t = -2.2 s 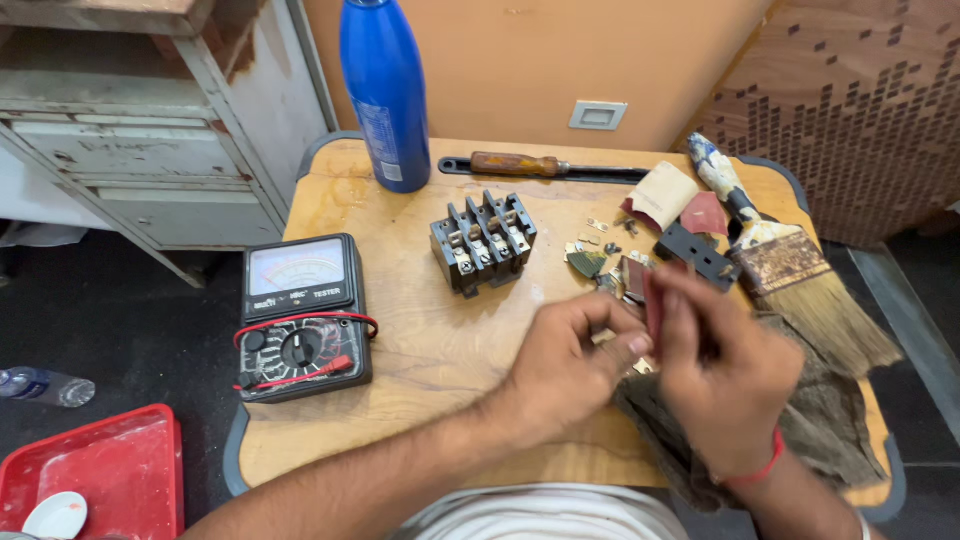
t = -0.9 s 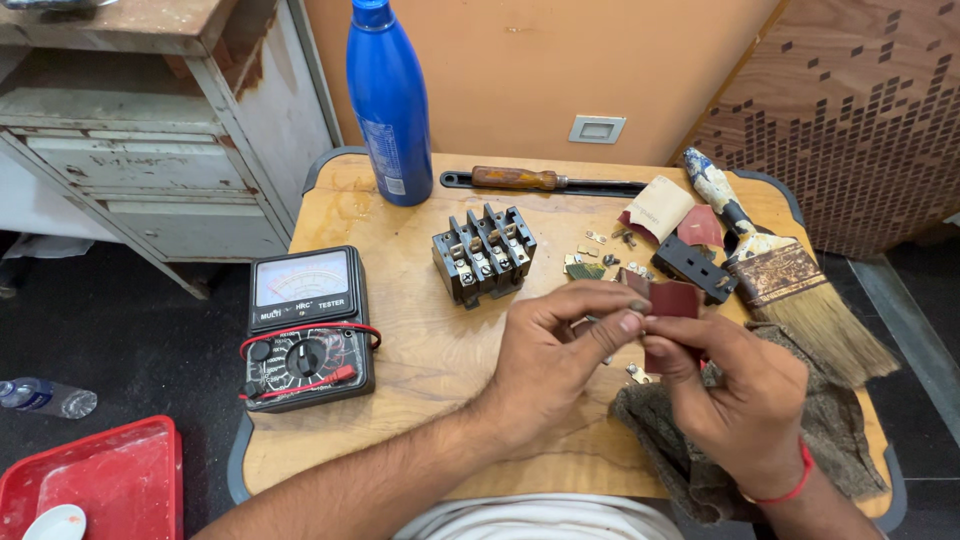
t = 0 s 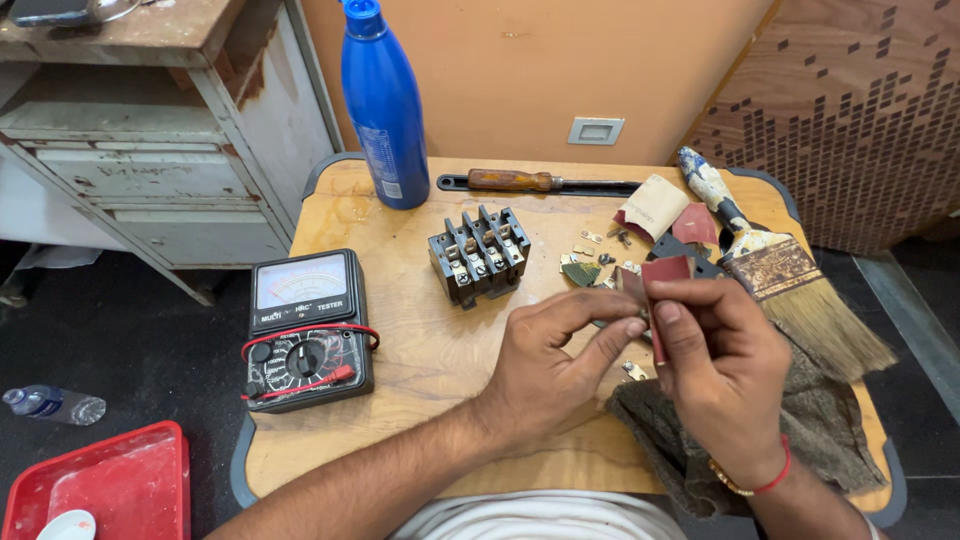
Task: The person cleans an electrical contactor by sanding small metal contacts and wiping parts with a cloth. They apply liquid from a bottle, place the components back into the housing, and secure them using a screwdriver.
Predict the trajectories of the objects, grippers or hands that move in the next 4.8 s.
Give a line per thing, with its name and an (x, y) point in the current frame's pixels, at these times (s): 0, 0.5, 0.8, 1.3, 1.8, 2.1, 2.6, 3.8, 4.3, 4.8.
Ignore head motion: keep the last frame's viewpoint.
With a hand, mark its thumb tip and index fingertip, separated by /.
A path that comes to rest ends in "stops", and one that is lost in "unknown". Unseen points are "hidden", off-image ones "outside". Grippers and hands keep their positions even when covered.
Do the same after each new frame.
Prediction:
folded red sandpaper strip: (662, 297) (647, 296) (652, 295) (650, 321) (646, 319) (638, 310) (638, 304) (639, 309) (679, 283) (669, 285)
small metal screw: (645, 320) hidden hidden hidden hidden hidden hidden (619, 314) (639, 311) (640, 314)
left hand: (630, 332)/(631, 315) (634, 343)/(637, 335) (630, 335)/(634, 326) (635, 330)/(633, 324) (623, 331)/(608, 333) (625, 332)/(614, 333) (616, 328)/(611, 335) (617, 325)/(606, 327) (624, 320)/(614, 317) (613, 303)/(611, 280)
right hand: (668, 313)/(660, 298) (668, 304)/(653, 289) (666, 311)/(651, 293) (668, 322)/(658, 291) (645, 322)/(644, 293) (642, 315)/(641, 289) (637, 312)/(638, 282) (632, 319)/(635, 288) (677, 311)/(664, 289) (653, 321)/(655, 297)

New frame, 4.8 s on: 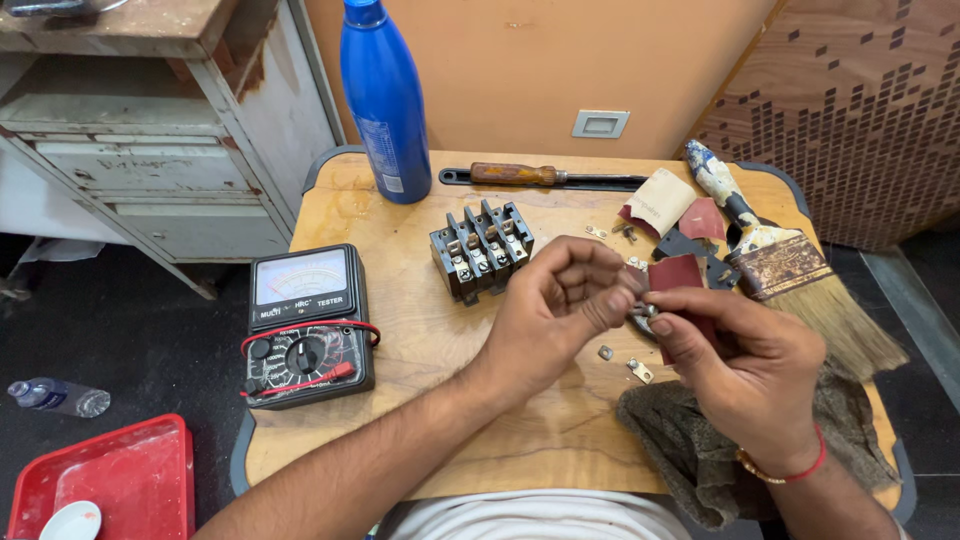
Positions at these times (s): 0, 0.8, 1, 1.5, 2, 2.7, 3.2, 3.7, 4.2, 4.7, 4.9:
folded red sandpaper strip: (675, 280) (615, 331) (554, 353) (544, 378) (537, 373) (541, 361) (549, 351) (543, 361) stops
left hand: (617, 299)/(616, 275) (608, 304)/(589, 311) (551, 328)/(532, 327) (532, 372)/(543, 344) (523, 379)/(549, 332) (529, 391)/(549, 334) (528, 371)/(547, 321) (535, 382)/(550, 334) (532, 380)/(540, 347) (532, 377)/(547, 335) (524, 373)/(547, 328)
right hand: (659, 317)/(661, 292) (675, 308)/(674, 283) (640, 335)/(623, 315) (572, 370)/(554, 353) (555, 376)/(545, 363) (552, 377)/(550, 369) (560, 375)/(557, 366) (551, 373)/(541, 364) (560, 356)/(555, 354) (557, 351)/(558, 345) (562, 343)/(565, 339)

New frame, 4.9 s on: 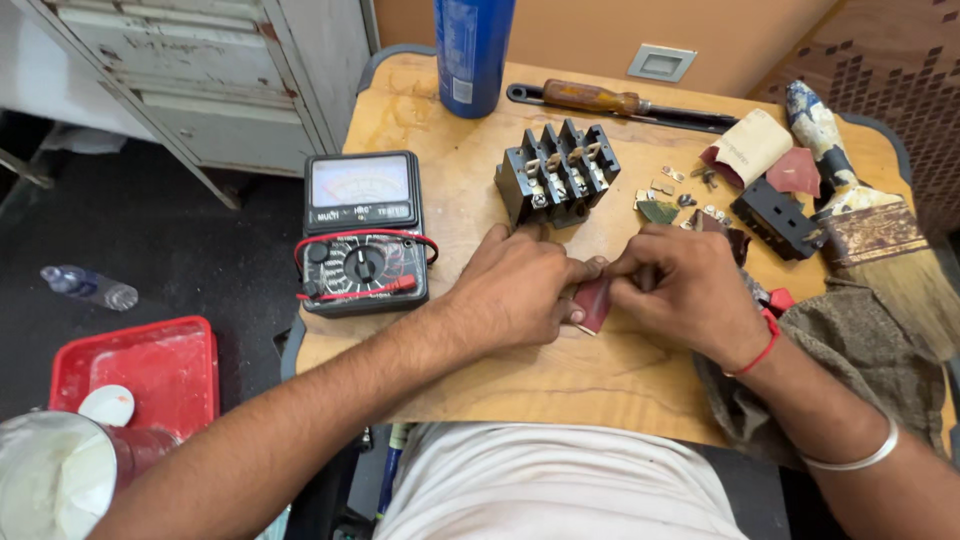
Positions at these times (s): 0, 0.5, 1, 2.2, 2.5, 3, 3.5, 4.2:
small metal screw: hidden hidden (656, 257) hidden hidden (626, 286) (628, 284) hidden
left hand: (570, 316)/(600, 273) (566, 320)/(590, 280) (571, 315)/(594, 269) (573, 320)/(590, 282) (571, 322)/(584, 289) (574, 318)/(593, 276) stops
right hand: (614, 289)/(618, 286) (609, 298)/(613, 287) (676, 253)/(654, 253) (630, 324)/(604, 289) (622, 318)/(600, 296) (641, 283)/(632, 297) (638, 278)/(630, 284) (617, 326)/(595, 294)

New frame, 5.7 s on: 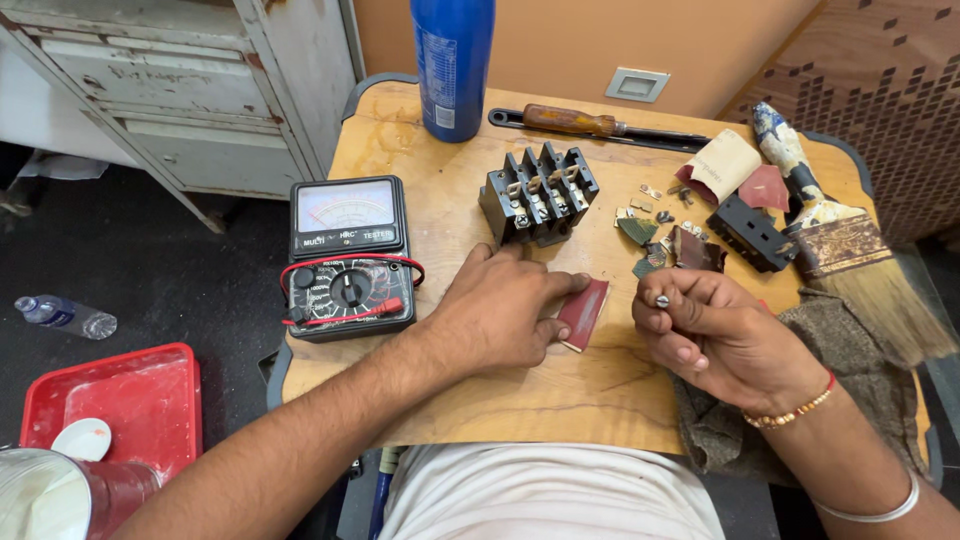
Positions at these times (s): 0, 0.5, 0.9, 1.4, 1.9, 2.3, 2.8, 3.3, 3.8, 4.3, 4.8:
folded red sandpaper strip: (583, 314) (577, 305) (577, 305) (586, 298) (658, 279) (766, 290) (733, 255) (693, 253) (692, 247) (734, 278) (743, 274)
small metal screw: (662, 301) (648, 295) (630, 288) (582, 244) (590, 256) (691, 267) hidden hidden hidden (674, 277) (678, 268)
left hand: (560, 336)/(580, 286) (608, 318)/(617, 282) (620, 309)/(629, 272) (579, 263)/(578, 248) (592, 276)/(590, 267) (681, 292)/(685, 273) (693, 289)/(698, 279) (645, 278)/(658, 267) (643, 297)/(654, 289) (661, 284)/(655, 273) (662, 259)/(666, 295)
right hand: (675, 294)/(655, 303) (665, 286)/(645, 297) (660, 290)/(649, 277) (593, 307)/(615, 263) (672, 259)/(666, 231) (788, 244)/(771, 236) (725, 232)/(754, 234) (703, 227)/(720, 240) (699, 219)/(716, 225) (684, 288)/(687, 271) (697, 275)/(701, 258)

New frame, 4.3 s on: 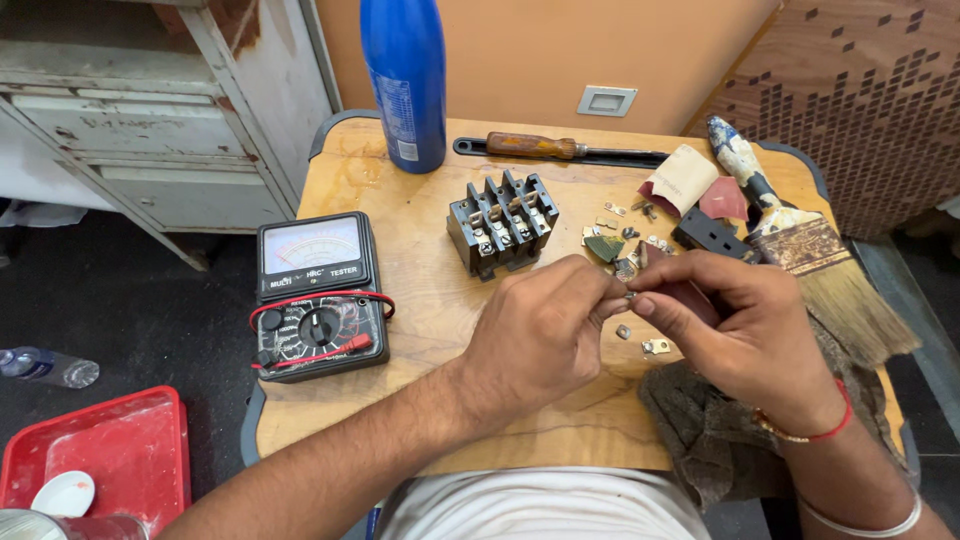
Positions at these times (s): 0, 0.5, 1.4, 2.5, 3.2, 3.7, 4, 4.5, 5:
folded red sandpaper strip: (682, 297) (688, 293) (643, 277) (646, 292) (645, 300) (642, 312) (637, 306) (624, 322) (688, 302)
left hand: (616, 306)/(608, 297) (615, 281)/(626, 315) (643, 320)/(631, 304) (643, 328)/(632, 307) (635, 312)/(616, 325) (627, 294)/(613, 345) (622, 293)/(608, 335) (608, 285)/(593, 322) (611, 280)/(578, 318)
right hand: (643, 305)/(645, 288) (653, 293)/(656, 276) (662, 244)/(655, 228) (672, 258)/(687, 252) (673, 272)/(690, 267) (669, 268)/(694, 264) (661, 266)/(689, 251) (642, 274)/(662, 260) (649, 306)/(646, 268)

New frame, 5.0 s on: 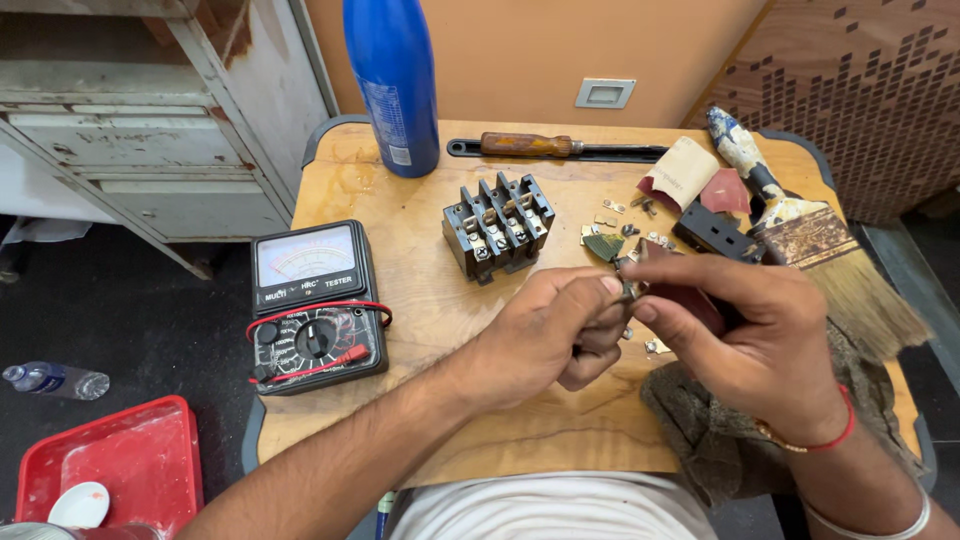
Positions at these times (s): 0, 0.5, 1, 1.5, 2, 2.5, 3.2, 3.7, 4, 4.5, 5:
folded red sandpaper strip: (687, 306) (698, 307) (649, 328) (645, 338) (663, 286) (668, 355) (636, 300) (705, 324) (641, 307) (645, 309) (637, 344)
small metal screw: (627, 293) (641, 287) (647, 298) (652, 310) (659, 324) hidden hidden (643, 319) (640, 313) (635, 303) (631, 293)
left hand: (609, 283)/(577, 323) (617, 289)/(613, 325) (630, 308)/(615, 317) (630, 315)/(613, 312) (648, 341)/(635, 338) (649, 354)/(636, 337) (629, 346)/(621, 318) (626, 331)/(615, 316) (626, 350)/(630, 315) (632, 341)/(629, 308) (624, 310)/(612, 295)
right hand: (648, 310)/(645, 271) (656, 296)/(657, 269) (667, 256)/(649, 248) (665, 262)/(673, 241) (650, 227)/(643, 214) (691, 302)/(709, 270) (661, 281)/(692, 263) (721, 271)/(738, 255) (656, 283)/(687, 266) (673, 270)/(706, 263) (660, 279)/(691, 269)

